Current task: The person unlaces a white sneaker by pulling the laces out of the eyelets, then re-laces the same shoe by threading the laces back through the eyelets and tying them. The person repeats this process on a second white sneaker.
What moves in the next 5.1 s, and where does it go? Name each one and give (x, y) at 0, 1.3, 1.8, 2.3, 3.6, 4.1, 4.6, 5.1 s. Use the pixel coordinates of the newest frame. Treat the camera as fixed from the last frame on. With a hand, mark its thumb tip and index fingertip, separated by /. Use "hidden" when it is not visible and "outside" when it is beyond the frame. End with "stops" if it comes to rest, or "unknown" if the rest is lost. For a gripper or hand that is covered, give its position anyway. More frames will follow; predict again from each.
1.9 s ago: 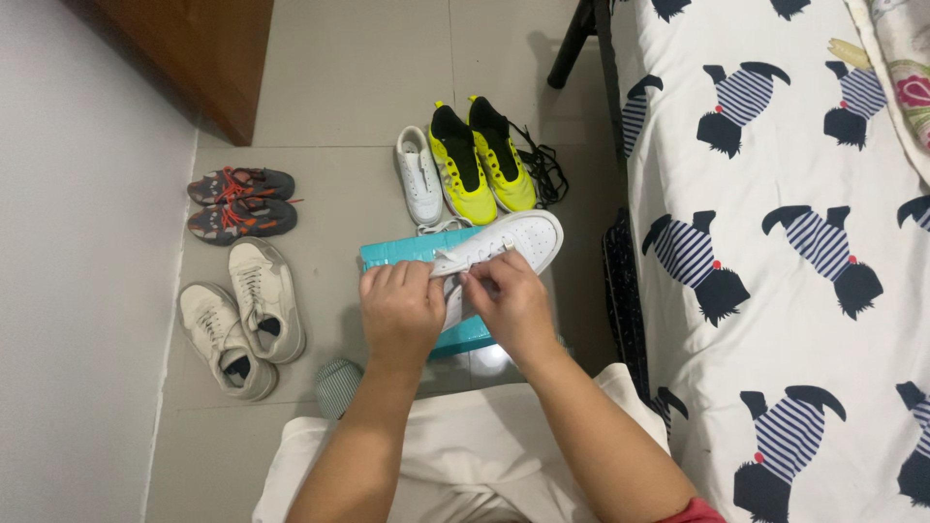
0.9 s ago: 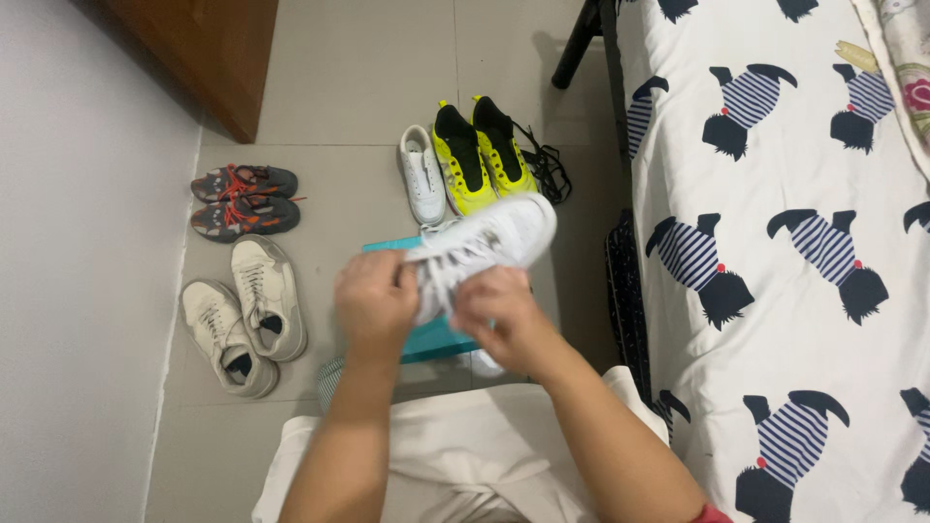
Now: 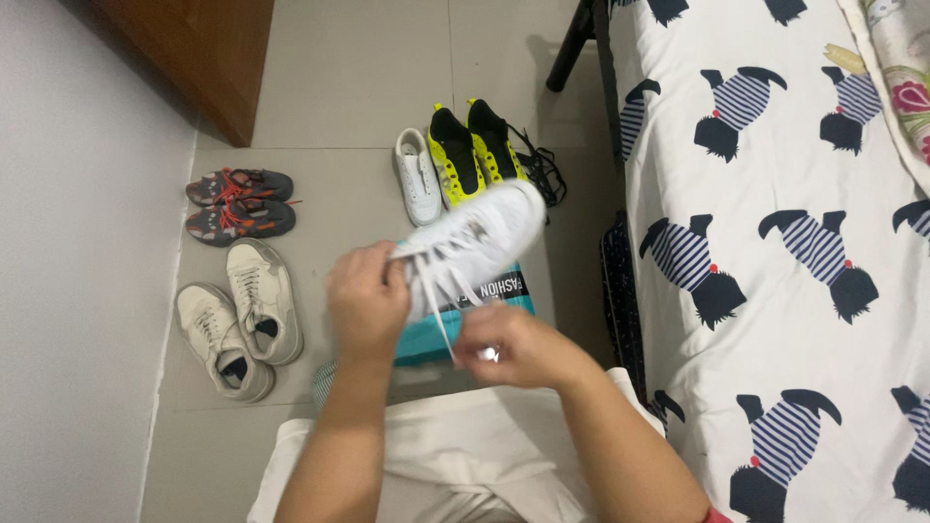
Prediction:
white sneaker: (455, 254) (423, 244) (456, 303) (464, 299) (455, 292) (448, 291) stops
white shoelace: (443, 279) (419, 254) (459, 323) (471, 307) (463, 309) (459, 302) (495, 276) (449, 306)
left hand: (396, 262)/(392, 248) (366, 258)/(357, 249) (438, 278)/(443, 271) (463, 306)/(463, 285) (442, 309)/(451, 300) (435, 303)/(442, 296) stops
right hand: (470, 367)/(466, 361) (462, 321)/(459, 303) (456, 298)/(458, 279) (483, 268)/(490, 264) (487, 290)/(477, 283) (482, 290)/(471, 263) (582, 225)/(583, 220) (461, 302)/(456, 289)

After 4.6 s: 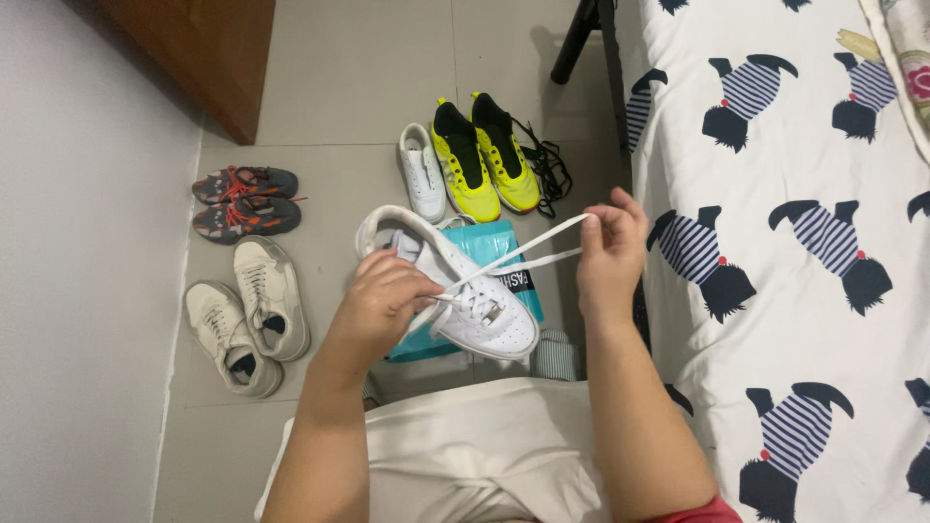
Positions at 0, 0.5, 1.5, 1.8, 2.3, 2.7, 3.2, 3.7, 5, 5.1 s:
white sneaker: (450, 286) (445, 286) (441, 264) (446, 258) (465, 253) (450, 268) (455, 268) (450, 258) (443, 244) (454, 249)
white shoelace: (494, 270) (448, 302) (459, 283) (468, 268) (467, 267) (456, 269) (454, 270) (448, 256) (436, 256) (447, 261)
left hand: (427, 301)/(434, 290) (432, 300)/(440, 293) (437, 286)/(442, 276) (444, 283)/(451, 270) (443, 274)/(429, 237) (417, 268)/(412, 256) (438, 273)/(432, 267) (408, 260)/(400, 248) (412, 261)/(408, 259) (428, 270)/(427, 263)
right hand: (582, 216)/(583, 211) (460, 297)/(454, 284) (479, 279)/(483, 272) (475, 276)/(475, 264) (475, 273)/(477, 272) (472, 293)/(473, 286) (458, 284)/(463, 272) (496, 274)/(497, 267) (460, 291)/(460, 268) (452, 285)/(460, 269)

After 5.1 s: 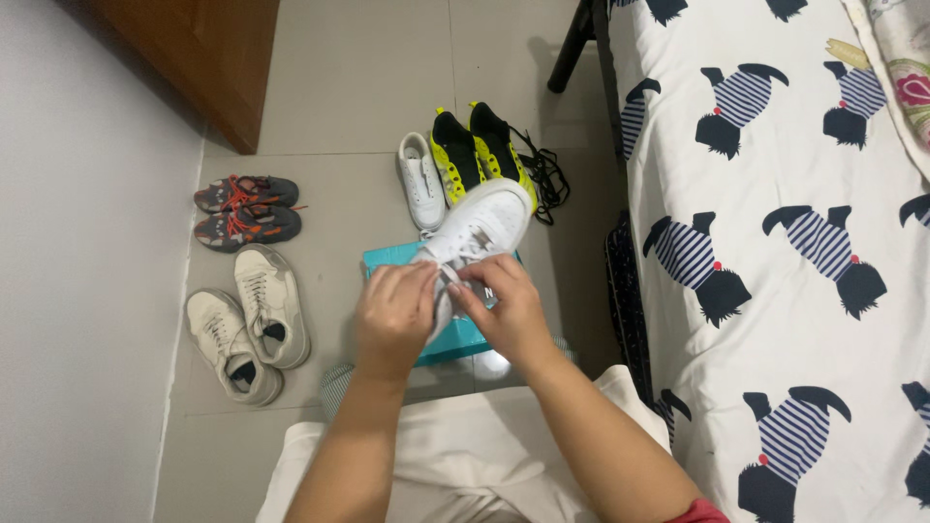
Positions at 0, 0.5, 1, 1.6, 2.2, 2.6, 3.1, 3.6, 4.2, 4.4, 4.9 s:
white sneaker: (456, 256) (420, 237) (461, 254) (392, 228) (447, 292) (453, 307) (452, 289) (448, 283) (445, 284) (443, 284) (449, 292)
white shoelace: (449, 267) (428, 266) (452, 264) (421, 278) (453, 295) (465, 311) (465, 305) (457, 299) (460, 303) (456, 303) (477, 289)
left hand: (431, 276)/(430, 269) (377, 256)/(372, 249) (431, 272)/(430, 265) (351, 250)/(345, 245) (432, 297)/(433, 289) (453, 293)/(446, 270) (453, 300)/(449, 286) (450, 299)/(442, 289) (447, 305)/(445, 295) stops
right hand: (454, 291)/(462, 275) (517, 327)/(517, 319) (459, 290)/(470, 274) (488, 334)/(492, 332) (470, 299)/(462, 275) (473, 284)/(479, 278) (483, 279)/(485, 271) (475, 291)/(470, 281) (481, 297)/(471, 270) (473, 295)/(469, 286) (520, 259)/(521, 228)

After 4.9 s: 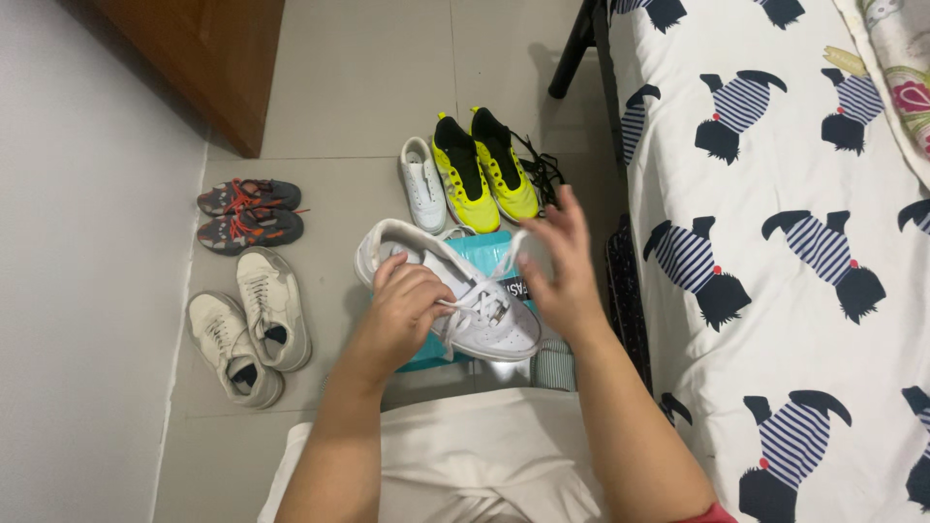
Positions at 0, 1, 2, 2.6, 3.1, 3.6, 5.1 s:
white shoelace: (478, 291) (470, 297) (472, 308) (451, 310) (462, 304) (522, 279) (468, 313)
left hand: (449, 309)/(447, 300) (444, 306)/(440, 298) (453, 312)/(449, 302) (454, 306)/(450, 295) (458, 307)/(456, 298) (434, 306)/(435, 298) (440, 294)/(441, 273)
right hand: (521, 261)/(522, 230) (549, 267)/(552, 230) (615, 478)/(607, 473) (476, 308)/(456, 282) (475, 305)/(470, 293) (623, 208)/(623, 209) (468, 294)/(464, 277)

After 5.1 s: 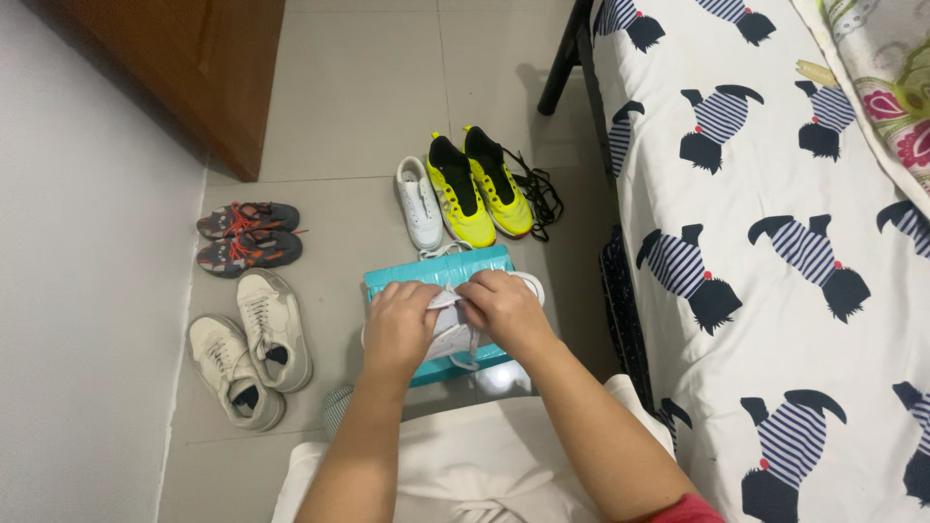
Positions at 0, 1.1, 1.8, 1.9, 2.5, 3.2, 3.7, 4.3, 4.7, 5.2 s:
white sneaker: (450, 315) (436, 293) (443, 285) (436, 282) (451, 287) (414, 270) (453, 290) (418, 267) (450, 286) (392, 265)
white shoelace: (465, 327) (444, 288) (442, 283) (437, 285) (459, 286) (430, 279) (466, 290) (447, 279) (457, 280) (418, 280)
left hand: (436, 309)/(438, 288) (401, 283)/(397, 273) (404, 283)/(400, 273) (388, 279)/(380, 269) (422, 297)/(424, 276) (365, 279)/(358, 267) (424, 299)/(426, 280) (370, 275)/(360, 266) (418, 296)/(418, 278) (341, 273)/(330, 266)
right hand: (464, 308)/(460, 291) (468, 318)/(467, 310) (459, 318)/(465, 313) (464, 334)/(467, 324) (456, 302)/(474, 296) (487, 328)/(491, 324) (468, 299)/(476, 298) (524, 295)/(530, 291) (465, 293)/(473, 287) (541, 279)/(545, 280)

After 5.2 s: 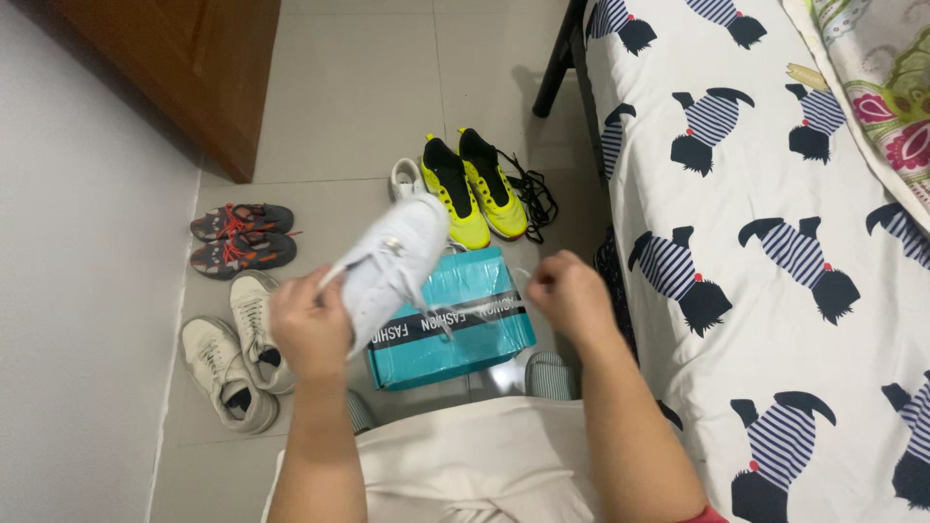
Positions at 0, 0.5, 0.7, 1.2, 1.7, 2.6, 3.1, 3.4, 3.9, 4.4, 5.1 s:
white sneaker: (388, 269) (391, 263) (411, 277) (435, 316) (440, 324) (428, 292) (446, 295) (429, 297) stops
white shoelace: (414, 283) (401, 270) (419, 292) (457, 326) (466, 318) (449, 320) (479, 303) (451, 316) (451, 327) (459, 303) (484, 287)
left hand: (338, 277)/(326, 270) (339, 280)/(328, 272) (367, 283)/(358, 274) (414, 314)/(420, 298) (433, 312)/(426, 295) (435, 320)/(440, 315) (437, 323)/(443, 313) (431, 323)/(437, 314) (434, 327)/(438, 320) (422, 324)/(424, 315) (421, 326)/(429, 316)
right hand: (536, 282)/(541, 282) (511, 286)/(517, 271) (502, 288)/(498, 270) (470, 331)/(452, 319) (469, 308)/(468, 301) (475, 311)/(455, 292) (547, 243)/(550, 241) (483, 304)/(472, 277) (469, 316)/(469, 313) (511, 272)/(514, 248) (550, 243)/(555, 244)

